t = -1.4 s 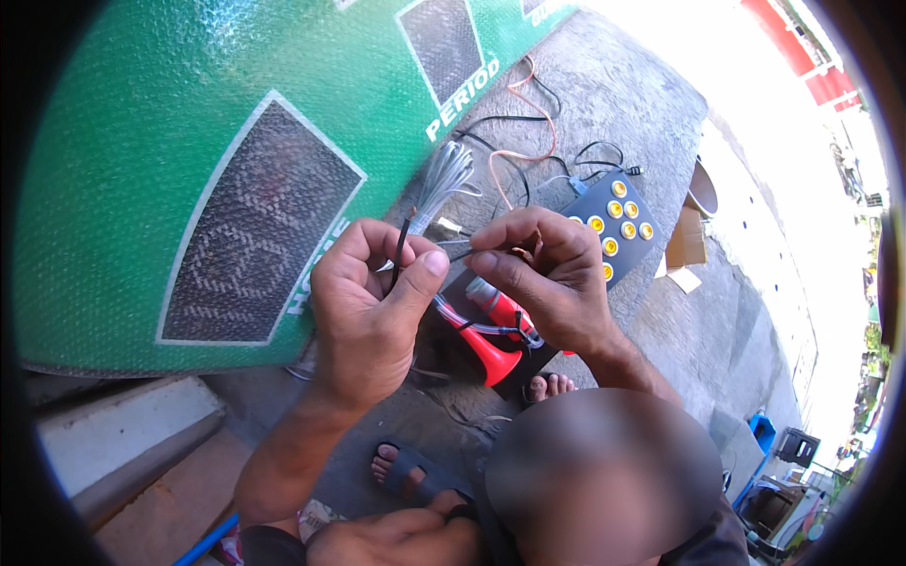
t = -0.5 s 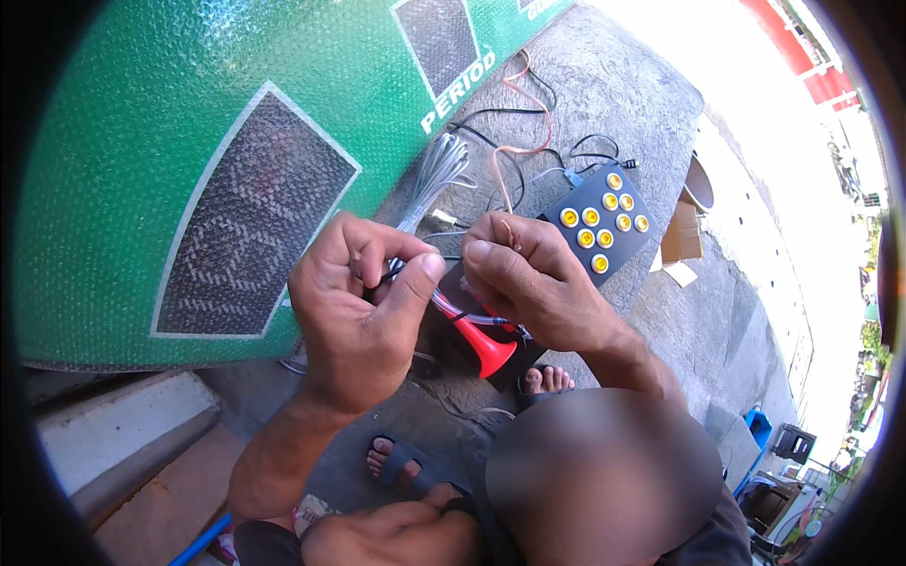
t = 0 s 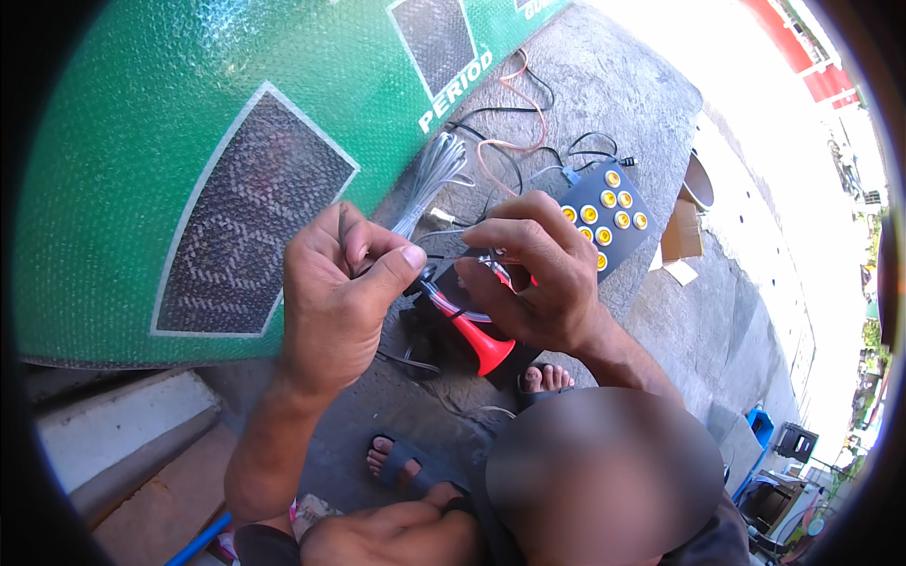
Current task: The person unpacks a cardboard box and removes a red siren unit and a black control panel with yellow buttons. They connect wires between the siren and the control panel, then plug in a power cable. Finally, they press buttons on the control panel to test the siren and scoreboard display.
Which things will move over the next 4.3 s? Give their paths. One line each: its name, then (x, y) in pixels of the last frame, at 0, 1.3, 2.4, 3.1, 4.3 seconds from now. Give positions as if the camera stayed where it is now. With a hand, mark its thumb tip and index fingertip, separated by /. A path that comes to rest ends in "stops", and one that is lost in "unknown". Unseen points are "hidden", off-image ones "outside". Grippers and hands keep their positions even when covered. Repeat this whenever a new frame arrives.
black horn lead cable: (396, 265) (433, 273) (401, 273) (414, 237) (430, 253)
copper-coloured speaker wire: (507, 144) (500, 152) (486, 143) (499, 142) (501, 147)
left hand: (413, 253)/(364, 264) (434, 275)/(397, 297) (439, 263)/(389, 265) (428, 235)/(433, 224) (449, 242)/(448, 263)
right hand: (467, 267)/(470, 239) (475, 251)/(469, 270) (480, 265)/(482, 248) (501, 240)/(480, 215) (464, 271)/(474, 255)

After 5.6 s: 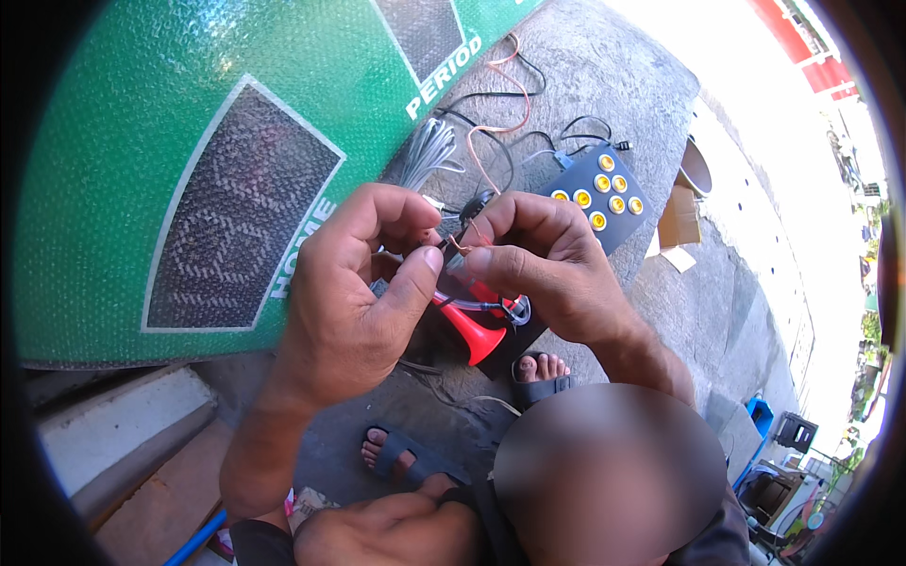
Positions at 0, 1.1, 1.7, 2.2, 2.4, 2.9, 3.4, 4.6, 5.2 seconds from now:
black horn lead cable: (436, 248) (449, 249) (460, 246) (450, 239) (450, 240) (414, 246) (458, 266) (471, 278) (404, 396)
copper-coloured speaker wire: (495, 129) (507, 132) (509, 132) (495, 132) (490, 132) (481, 133) (494, 140) (486, 138) (489, 159)
left hand: (430, 253)/(430, 217) (447, 251)/(450, 205) (442, 240)/(455, 219) (434, 230)/(440, 224) (434, 223)/(436, 224) (428, 250)/(444, 220) (468, 266)/(460, 249) (440, 292)/(461, 276) (476, 324)/(481, 323)
right hand: (467, 261)/(468, 251) (475, 250)/(480, 234) (466, 257)/(474, 238) (465, 229)/(470, 222) (469, 231)/(468, 227) (472, 248)/(475, 241) (484, 259)/(482, 255) (484, 289)/(489, 281) (507, 327)/(507, 330)

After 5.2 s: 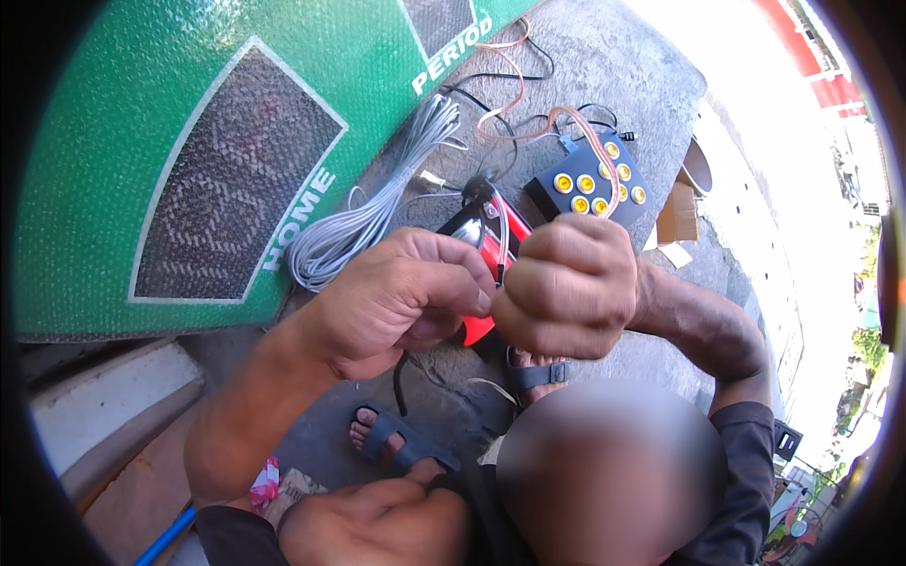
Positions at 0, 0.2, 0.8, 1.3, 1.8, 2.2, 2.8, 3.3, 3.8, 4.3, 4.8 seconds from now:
black horn lead cable: (402, 371) (391, 370) (408, 199) (417, 203) (428, 210) (429, 206) (445, 210) (450, 214) (410, 266) (376, 312) (407, 281)
copper-coloured speaker wire: (503, 127) (503, 126) (492, 105) (491, 104) (486, 101) (479, 100) (473, 101) (478, 101) (481, 102) (481, 125) (475, 104)
left hand: (482, 296)/(487, 295) (487, 274)/(495, 276) (429, 183)/(430, 169) (434, 209)/(436, 189) (439, 213)/(440, 201) (432, 203)/(434, 196) (431, 205)/(437, 188) (440, 212)/(444, 201) (449, 228)/(460, 205) (452, 227)/(452, 262) (450, 243)/(459, 219)
right hand: (512, 303)/(514, 304) (514, 280)/(520, 274) (507, 229)/(485, 203) (474, 238)/(460, 226) (465, 222)/(458, 213) (454, 217)/(449, 208) (459, 220)/(459, 214) (477, 236)/(471, 213) (480, 229)/(480, 213) (480, 249)/(473, 233) (482, 225)/(491, 238)

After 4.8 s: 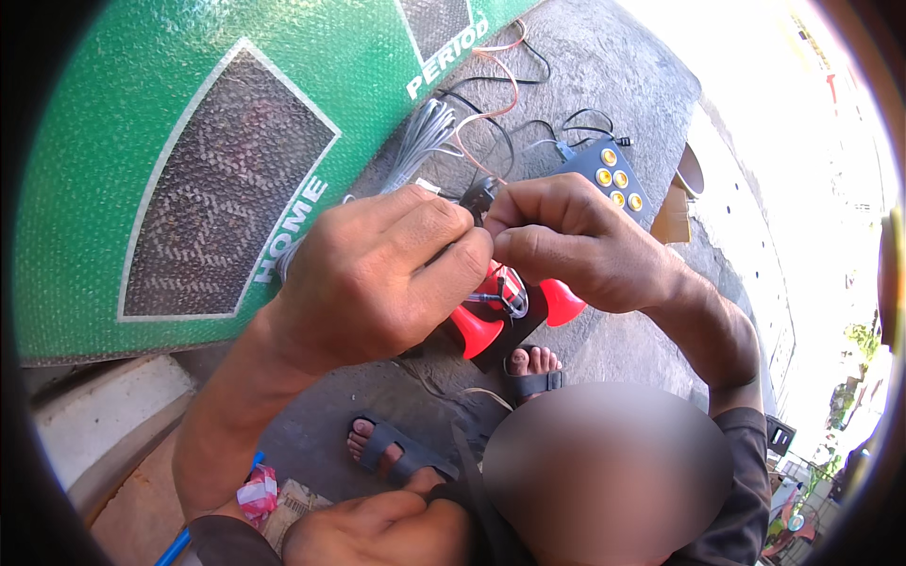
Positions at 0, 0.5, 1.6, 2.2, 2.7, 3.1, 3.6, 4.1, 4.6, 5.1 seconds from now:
red twin air horn on black base: (498, 293) (498, 293) (498, 293) (498, 293) (498, 293) (498, 293) (498, 293) (498, 293) (497, 271) (530, 244)
black horn lead cable: (410, 304) (444, 270) (452, 287) (468, 230) (444, 164) (478, 98) (409, 168) (385, 151) stops
copper-coloured speaker wire: (481, 116) (494, 142) (467, 134) (473, 97) (470, 115) (519, 121) (517, 120) (524, 107) stops
left hand: (455, 264)/(466, 241) (479, 223)/(475, 262) (475, 175)/(485, 208) (452, 154)/(455, 143) (445, 179)/(446, 122) (408, 225)/(391, 184) (390, 99)/(368, 104) (373, 259)/(380, 263) (358, 256)/(401, 263) (406, 230)/(450, 237)
right hand: (488, 246)/(495, 257) (512, 250)/(511, 233) (497, 199)/(489, 181) (485, 157)/(483, 170) (513, 130)/(505, 135) (571, 19)/(556, 14) (578, 14)/(574, 2) (539, 193)/(541, 217) (588, 276)/(548, 283) (642, 257)/(599, 249)

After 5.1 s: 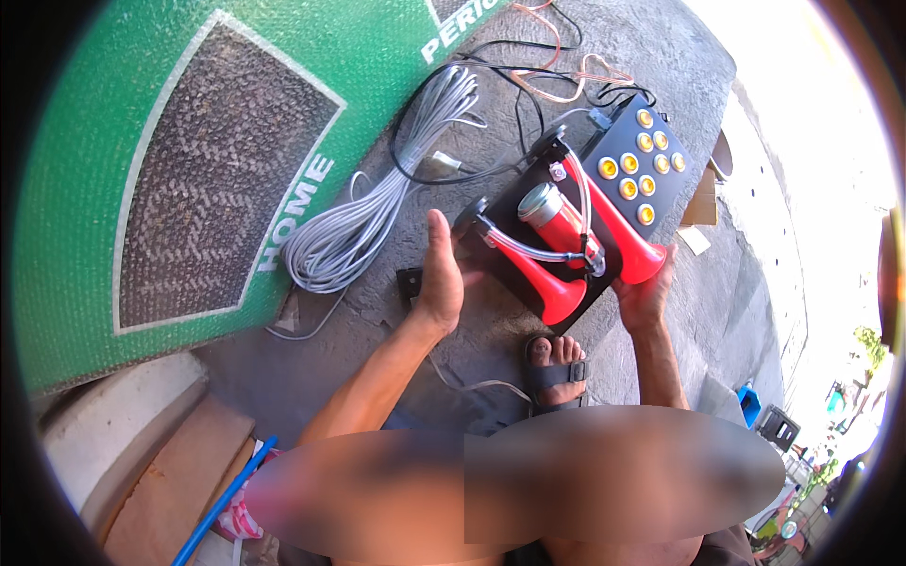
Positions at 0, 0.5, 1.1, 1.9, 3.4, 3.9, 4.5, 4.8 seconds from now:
coil of grey cable: (371, 205) (371, 205) (391, 215) (244, 147) (369, 205) stops
black horn lead cable: (399, 120) (399, 120) (411, 165) (611, 69) (574, 38) stops
black power strip: (411, 287) (411, 287) (411, 287) (411, 287) (411, 287) (410, 286) (405, 195) (406, 189)
cream plug with dark cord: (446, 161) (446, 161) (446, 161) (446, 161) (423, 170) (447, 176) (435, 170) (433, 173)
left hand: (424, 213)/(472, 215) (429, 230)/(465, 230) (377, 249)/(374, 237) (218, 192)/(194, 144) (404, 289)/(368, 248) (441, 307)/(402, 270) (409, 211)/(415, 183) (405, 205)/(414, 180)
right hand: (675, 246)/(630, 233) (672, 250)/(630, 237) (427, 191)/(426, 170) outside (438, 164)/(442, 157) (449, 181)/(460, 161) (461, 169)/(461, 160) (449, 173)/(448, 163)

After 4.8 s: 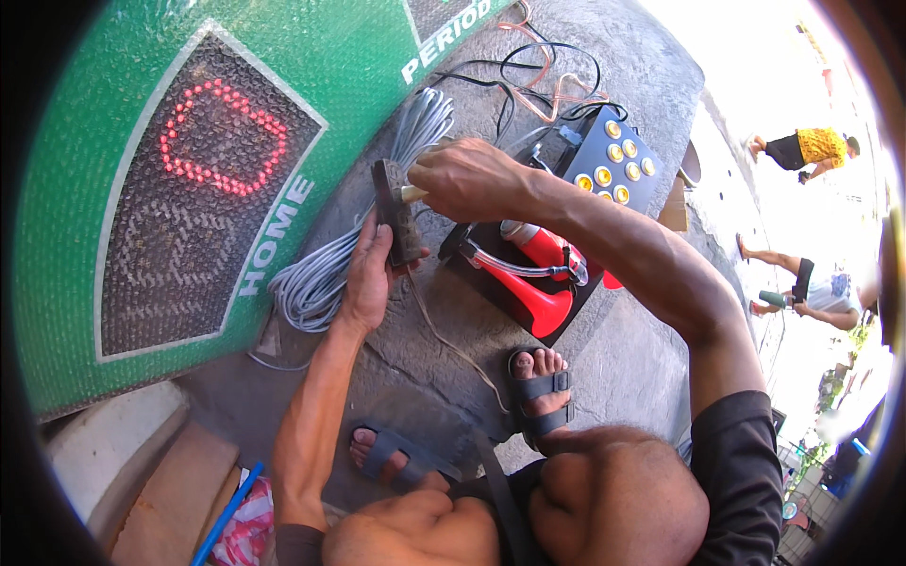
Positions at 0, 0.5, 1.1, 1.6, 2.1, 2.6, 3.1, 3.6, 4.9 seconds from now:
black power strip: (396, 212) (401, 228) (371, 232) (371, 230) (371, 227) (381, 241) (373, 236) (389, 263) (389, 267)
cream plug with dark cord: (412, 194) (412, 204) (379, 213) (374, 209) (376, 205) (393, 223) (384, 224) hidden (401, 262)
black plug with thin cord: hidden hidden (622, 119) (631, 24) (396, 220) (394, 244) (386, 245) hidden hidden
left hand: (386, 226)/(393, 201) (390, 238)/(399, 214) (360, 246)/(368, 222) (357, 243)/(369, 220) (366, 245)/(378, 217) (375, 259)/(390, 234) (372, 255)/(383, 240) (389, 277)/(397, 259) (368, 279)/(368, 284)
right hand: (429, 193)/(428, 183) (425, 208)/(424, 202) (617, 116)/(619, 127) (630, 65)/(629, 54) (423, 236)/(424, 227) (419, 265)/(419, 250) (401, 258)/(403, 255) (400, 301)/(406, 298) (653, 117)/(653, 106)

